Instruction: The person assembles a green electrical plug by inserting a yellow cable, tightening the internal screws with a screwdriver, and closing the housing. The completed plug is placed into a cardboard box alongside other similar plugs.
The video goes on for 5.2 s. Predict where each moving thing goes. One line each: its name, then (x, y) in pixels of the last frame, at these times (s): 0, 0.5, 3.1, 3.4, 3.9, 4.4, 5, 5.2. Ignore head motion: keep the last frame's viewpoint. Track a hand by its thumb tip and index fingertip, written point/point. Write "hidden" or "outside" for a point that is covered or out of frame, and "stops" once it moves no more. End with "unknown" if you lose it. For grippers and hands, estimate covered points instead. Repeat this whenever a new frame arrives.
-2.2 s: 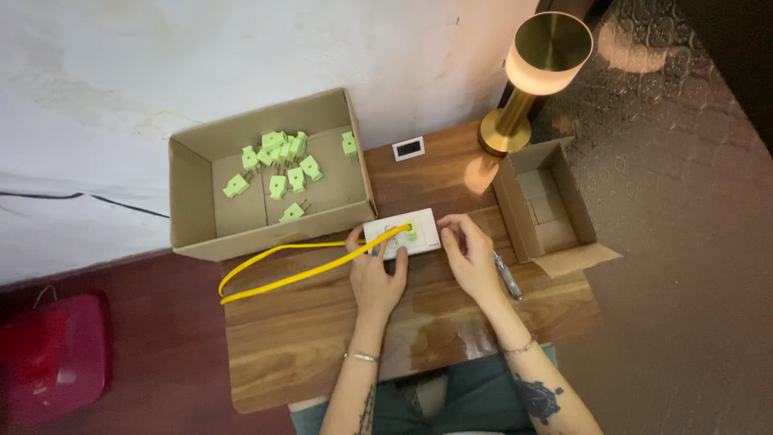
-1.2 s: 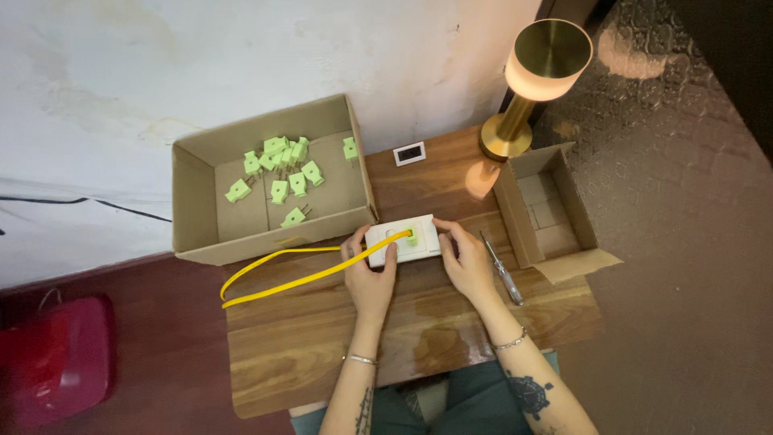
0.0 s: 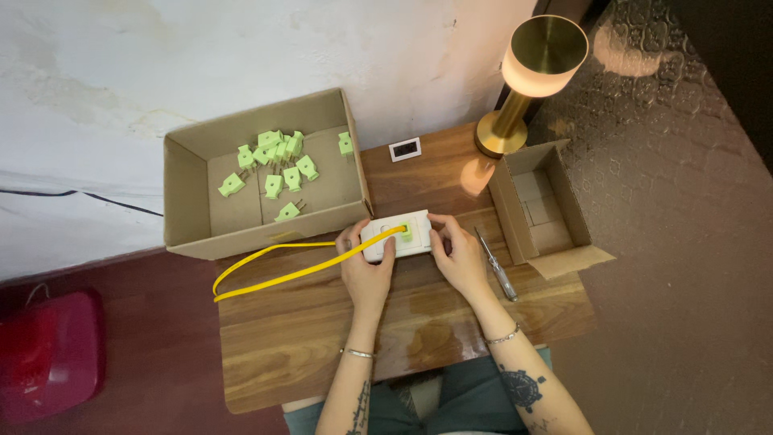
left hand: (393, 238)/(368, 221) (397, 254)/(372, 227) unknown
right hand: (433, 234)/(428, 219) (432, 234)/(428, 219) (432, 233)/(428, 215) (431, 233)/(426, 216) (433, 232)/(427, 215) (434, 230)/(427, 216) (400, 237)/(400, 218) (399, 235)/(399, 218)

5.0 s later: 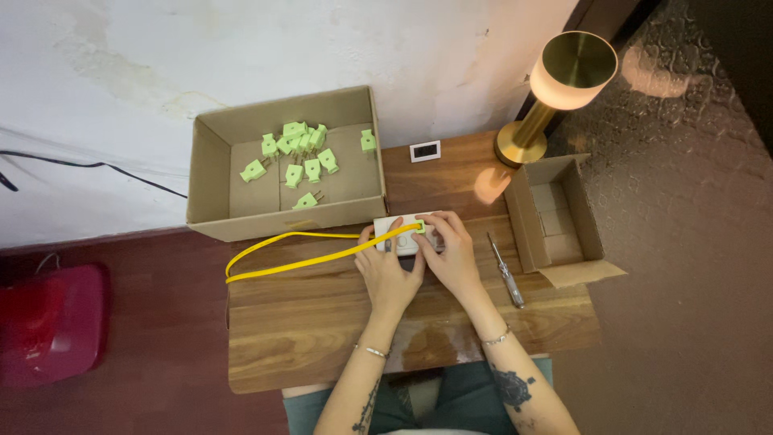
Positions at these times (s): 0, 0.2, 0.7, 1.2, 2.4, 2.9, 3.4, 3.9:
green plug: (420, 227) (421, 227) (421, 226) (452, 270) (450, 288) stops
yellow cable: (294, 265) (294, 265) (292, 264) (296, 294) stops
clear-handled screwdriver: (506, 273) (506, 273) (506, 273) (506, 273) (506, 273) (513, 269) (514, 273) (515, 297)
left hand: (424, 253)/(401, 219) (423, 254)/(400, 219) (424, 254)/(399, 220) (424, 248)/(399, 219) (453, 296)/(448, 273) (456, 295)/(449, 278) stops
right hand: (415, 237)/(417, 219) (414, 235)/(416, 219) (411, 232)/(413, 219) (437, 276)/(441, 260) (462, 296)/(452, 282) (513, 288)/(515, 281) (506, 288)/(516, 289) (503, 302)/(513, 300)

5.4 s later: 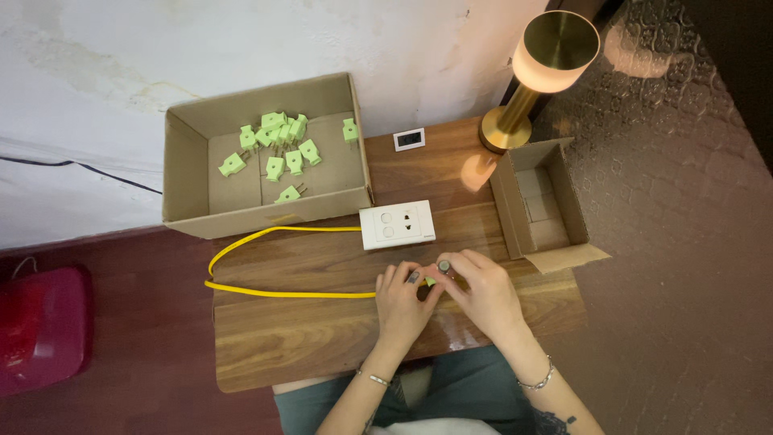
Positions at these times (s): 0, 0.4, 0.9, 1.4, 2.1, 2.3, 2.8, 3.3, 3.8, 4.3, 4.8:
clear-handled screwdriver: (443, 267) (443, 275) (465, 266) (461, 264) (455, 269) (455, 272) (451, 267) (452, 267) (455, 269) (449, 266) (449, 273)
right hand: (436, 275)/(436, 264) (443, 281)/(434, 274) (453, 272)/(449, 269) (446, 271)/(443, 257) (443, 283)/(438, 252) (442, 280)/(441, 265) (449, 278)/(438, 256) (454, 271)/(439, 262) (442, 275)/(442, 264) (443, 282)/(440, 251) (435, 282)/(441, 269)

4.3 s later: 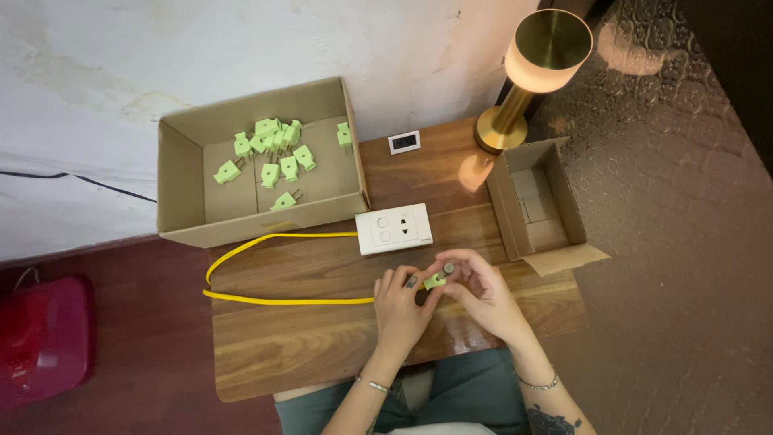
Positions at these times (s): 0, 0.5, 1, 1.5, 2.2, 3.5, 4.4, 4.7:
right hand: (442, 285)/(437, 254) (434, 286)/(439, 272) (446, 278)/(438, 249) (434, 281)/(443, 267) (431, 296)/(431, 260) (433, 293)/(442, 271) (444, 280)/(432, 260) (431, 291)/(443, 264)

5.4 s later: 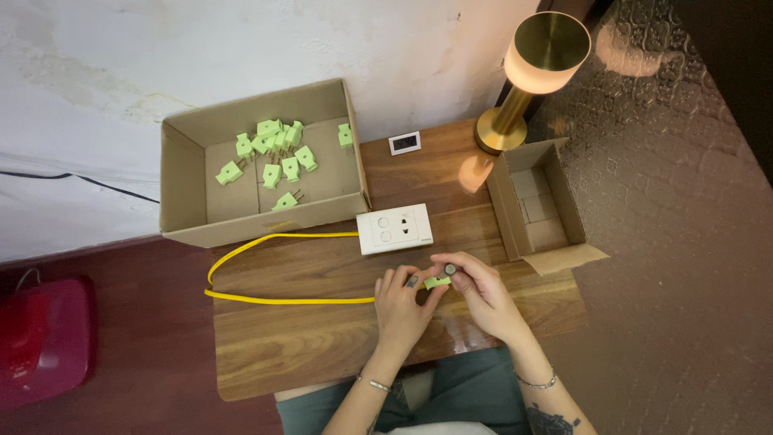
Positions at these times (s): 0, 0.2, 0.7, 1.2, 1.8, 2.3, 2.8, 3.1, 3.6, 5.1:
clear-handled screwdriver: (449, 269) (450, 277) (448, 270) (471, 263) (496, 254) stops
left hand: (445, 289)/(433, 277) (442, 289)/(432, 276) (444, 289)/(432, 277) (446, 289)/(433, 273) (448, 289)/(433, 273) (441, 291)/(434, 272) (443, 304)/(438, 283) (441, 305)/(437, 285) (436, 297)/(433, 277) (406, 294)/(415, 291)
right hand: (453, 271)/(431, 258) (441, 286)/(433, 256) (448, 273)/(431, 269) (483, 280)/(488, 270) (496, 278)/(508, 278) (462, 273)/(457, 262) (468, 269)/(463, 260) (467, 269)/(462, 261) (441, 289)/(441, 272) (438, 294)/(436, 274)

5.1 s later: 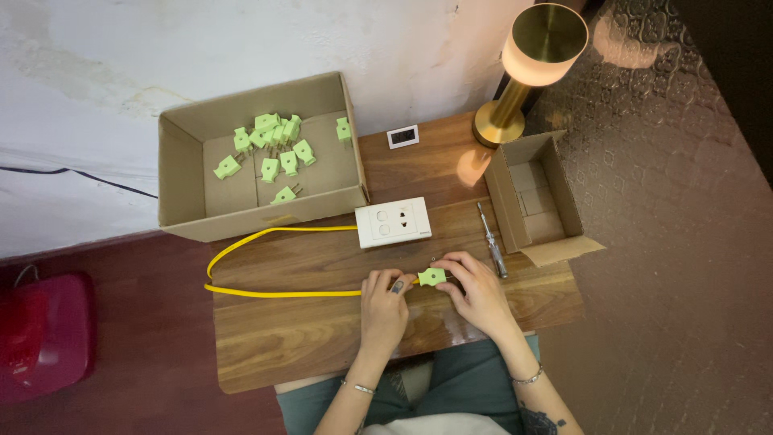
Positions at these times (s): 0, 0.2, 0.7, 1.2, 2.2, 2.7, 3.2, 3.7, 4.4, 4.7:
right hand: (435, 286)/(433, 266) (436, 286)/(433, 266) (450, 261)/(455, 243) (455, 258)/(450, 240) (449, 259)/(440, 244) (454, 258)/(446, 250) (456, 256)/(444, 245) (456, 273)/(449, 269) stops

